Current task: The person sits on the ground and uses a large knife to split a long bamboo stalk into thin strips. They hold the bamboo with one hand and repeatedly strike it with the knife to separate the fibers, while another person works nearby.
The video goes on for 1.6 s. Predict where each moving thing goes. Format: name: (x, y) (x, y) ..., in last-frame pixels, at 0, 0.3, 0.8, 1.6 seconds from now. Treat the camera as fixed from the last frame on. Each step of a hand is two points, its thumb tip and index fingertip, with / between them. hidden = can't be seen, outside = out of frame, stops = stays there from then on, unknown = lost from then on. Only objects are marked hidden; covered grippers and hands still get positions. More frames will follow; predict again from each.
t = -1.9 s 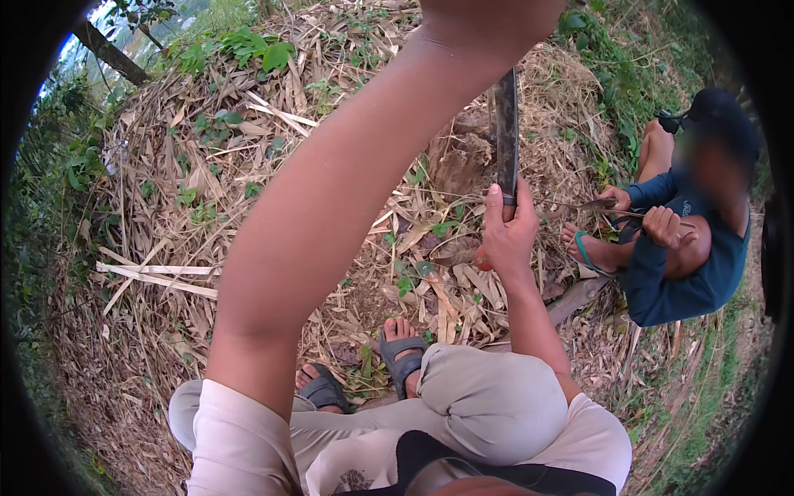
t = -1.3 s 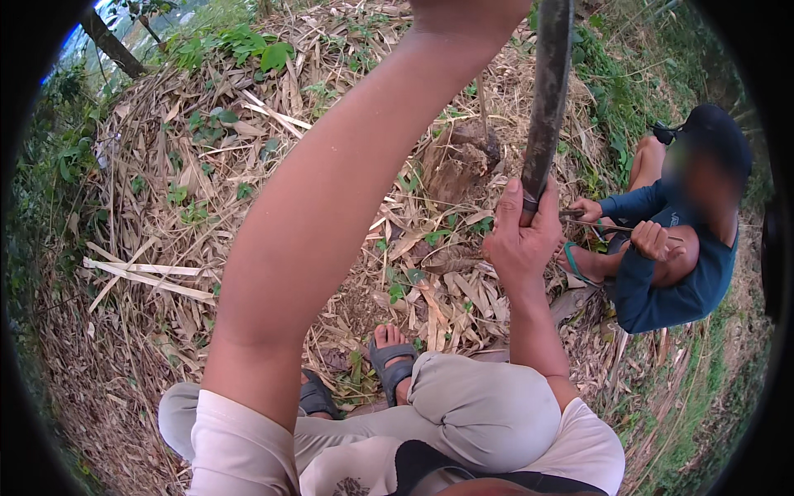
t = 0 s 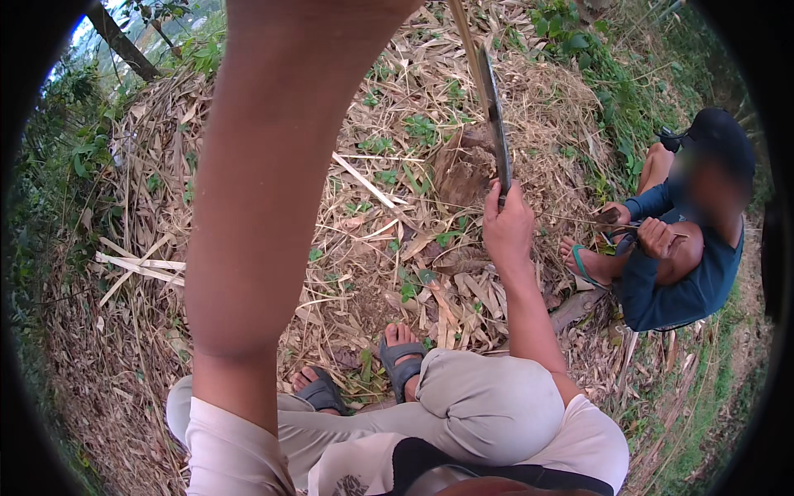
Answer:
large dark machete: (499, 128) (515, 119) (496, 125) (492, 120)
long bamboo strip: (480, 28) (451, 15) (456, 60) (411, 42)
right hand: (496, 186)/(499, 188) (516, 184)/(511, 181) (496, 183)/(497, 191) (493, 180)/(497, 182)

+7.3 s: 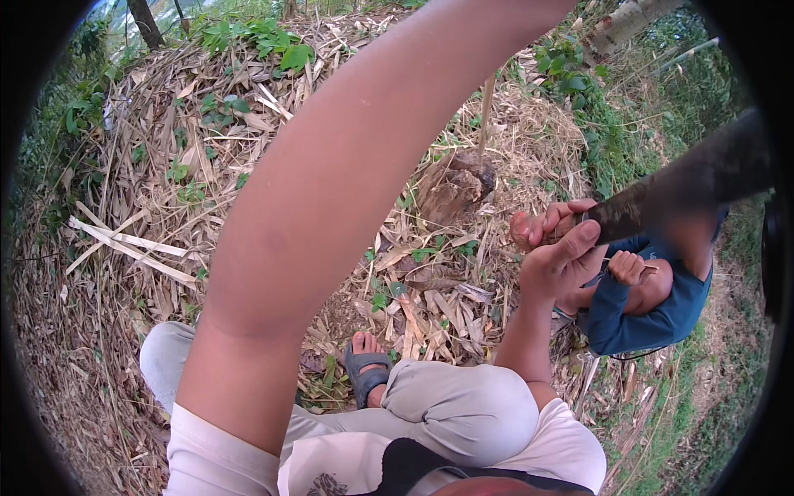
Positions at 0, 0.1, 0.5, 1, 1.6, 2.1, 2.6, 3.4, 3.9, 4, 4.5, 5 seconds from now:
large dark machete: (651, 202) (615, 218) (496, 162) (471, 162) (636, 169) (493, 163) (591, 197) (510, 144) (493, 135) (520, 119) (464, 170) (466, 165)
long bamboo strip: hidden hidden (506, 64) (476, 56) (486, 55) (489, 115) (505, 124) (480, 57) (416, 33) (417, 29) (326, 63) (305, 70)
right hand: (591, 222)/(569, 204) (541, 229)/(532, 216) (483, 211)/(476, 225) (474, 208)/(481, 219) (569, 222)/(546, 215) (484, 208)/(482, 221) (532, 236)/(515, 221) (498, 206)/(497, 209) (487, 197)/(484, 207) (494, 205)/(497, 203) (455, 211)/(464, 229) (463, 204)/(471, 222)

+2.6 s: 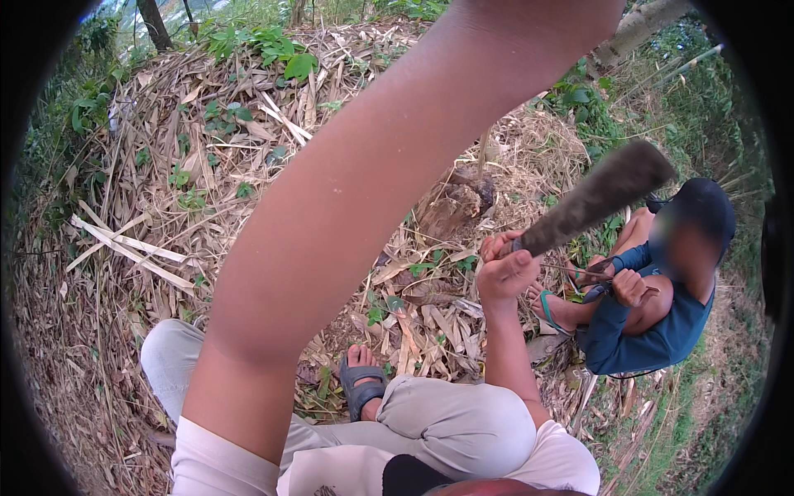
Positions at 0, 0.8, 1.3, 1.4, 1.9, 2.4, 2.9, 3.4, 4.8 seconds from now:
large dark machete: (583, 208) (501, 156) (483, 147) (510, 130) (455, 182) (458, 177) (419, 177) (443, 166) (444, 169)
long bamboo strip: (484, 139) (457, 68) (394, 45) (396, 41) (310, 78) (290, 84) (281, 89) (302, 91) (326, 75)
right hand: (522, 249)/(506, 234) (488, 219)/(488, 222) (477, 210)/(474, 220) (482, 219)/(487, 216) (446, 224)/(455, 241) (455, 216)/(463, 234) (438, 227)/(457, 229) (450, 227)/(457, 235) (457, 232)/(465, 235)

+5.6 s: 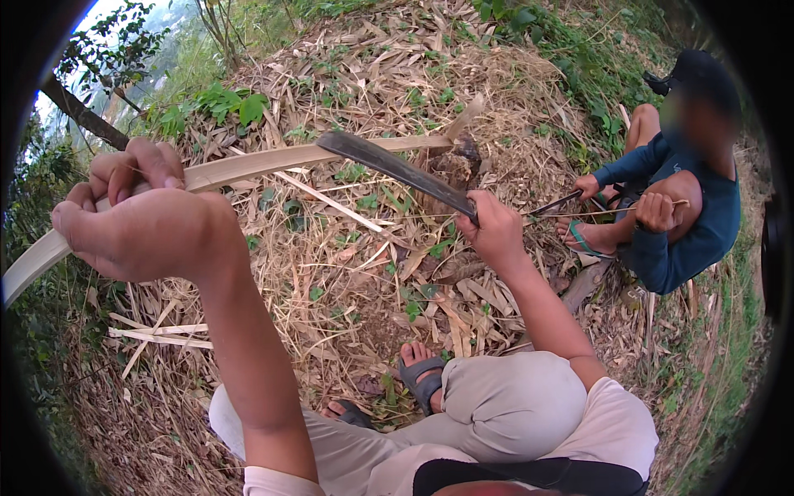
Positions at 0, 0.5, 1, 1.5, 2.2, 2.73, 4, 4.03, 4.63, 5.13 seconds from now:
large dark machete: (407, 174) (465, 151) (472, 168) (475, 174) (476, 174) (465, 162) (393, 248) (388, 261) (477, 151) (421, 197)
long bamboo strip: (211, 174) (214, 179) (246, 219) (335, 244) (368, 255) (340, 248) (381, 276) (379, 281) (389, 278) (384, 273)
left hand: (70, 195)/(107, 208) (75, 204)/(112, 213) (122, 268)/(151, 270) (240, 318)/(251, 315) (345, 294)/(337, 290) (334, 272)/(328, 276) (375, 291)/(374, 302) (375, 291)/(374, 303) (383, 289)/(382, 297) (382, 286)/(381, 298)
right hand: (464, 206)/(474, 197) (477, 196)/(486, 213) (477, 206)/(484, 219) (478, 213)/(484, 223) (477, 211)/(485, 221) (471, 199)/(480, 213) (438, 269)/(451, 260) (442, 265)/(454, 255) (480, 200)/(495, 198) (455, 235)/(468, 226)

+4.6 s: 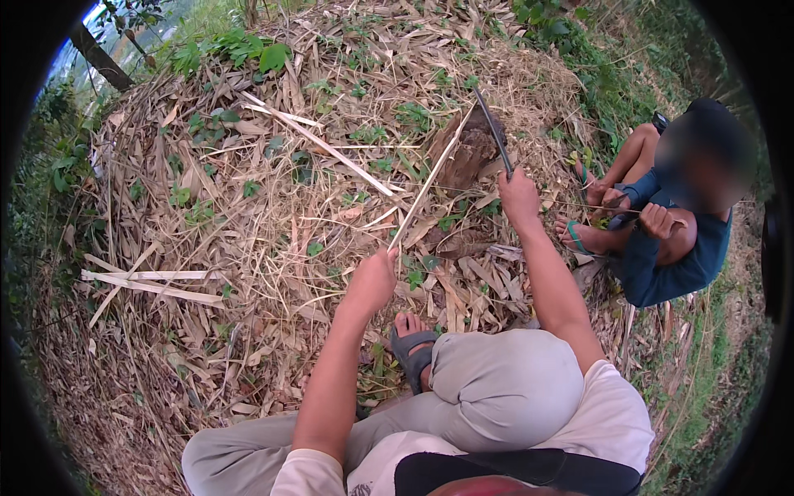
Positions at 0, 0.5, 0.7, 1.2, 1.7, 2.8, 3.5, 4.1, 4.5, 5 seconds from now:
large dark machete: (496, 134) (436, 167) (409, 218) (452, 144) (398, 192) (351, 244) (423, 167) (383, 232) (432, 173) (432, 166)
long bamboo strip: (396, 241) (391, 236) (388, 240) (397, 233) (378, 239) (328, 258) (341, 269) (335, 268) stops
left hand: (390, 250)/(384, 261) (388, 247)/(383, 262) (389, 248)/(384, 265) (392, 243)/(384, 264) (378, 245)/(371, 265) (319, 270)/(308, 304) (336, 277)/(321, 308) (331, 276)/(323, 304) (330, 275)/(320, 298) (332, 272)/(317, 299)
right hand: (491, 180)/(505, 182) (463, 210)/(478, 203) (459, 226)/(471, 217) (474, 187)/(491, 186) (447, 221)/(459, 209) (404, 270)/(414, 251) (444, 212)/(458, 210) (441, 235)/(457, 230) (455, 218)/(465, 219) (460, 209)/(467, 209)

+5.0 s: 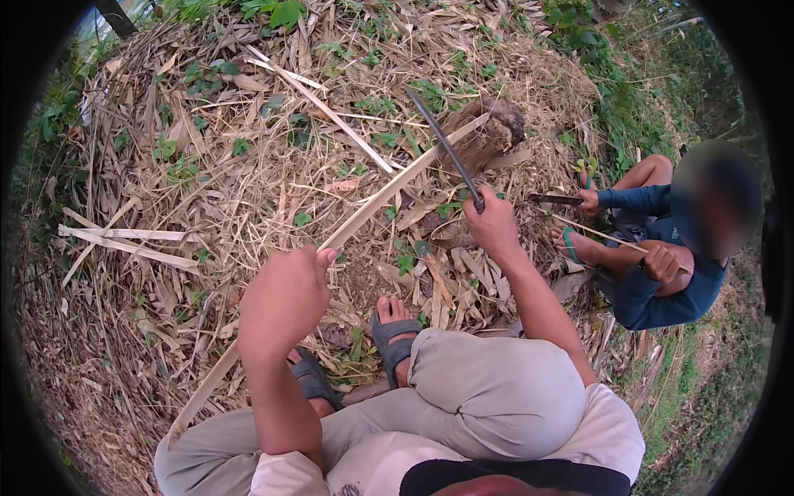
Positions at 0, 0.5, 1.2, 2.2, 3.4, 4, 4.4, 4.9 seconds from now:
large dark machete: (449, 150) (437, 167) (475, 169) (493, 152) (478, 147) (480, 149) (492, 158) (492, 143)
long bamboo strip: (337, 241) (340, 239) (361, 222) (368, 265) (358, 257) (347, 256) (365, 248) (351, 233)
left hand: (330, 251)/(309, 277) (325, 252)/(311, 275) (331, 253)/(311, 273) (361, 281)/(338, 307) (349, 274)/(329, 296) (342, 272)/(321, 298) (333, 280)/(307, 308) (331, 257)/(302, 286)
right hand: (471, 200)/(477, 202) (473, 203)/(480, 206) (466, 209)/(467, 217) (489, 199)/(496, 206) (482, 198)/(487, 198) (482, 198)/(485, 204) (490, 195)/(495, 200) (485, 182)/(487, 193)

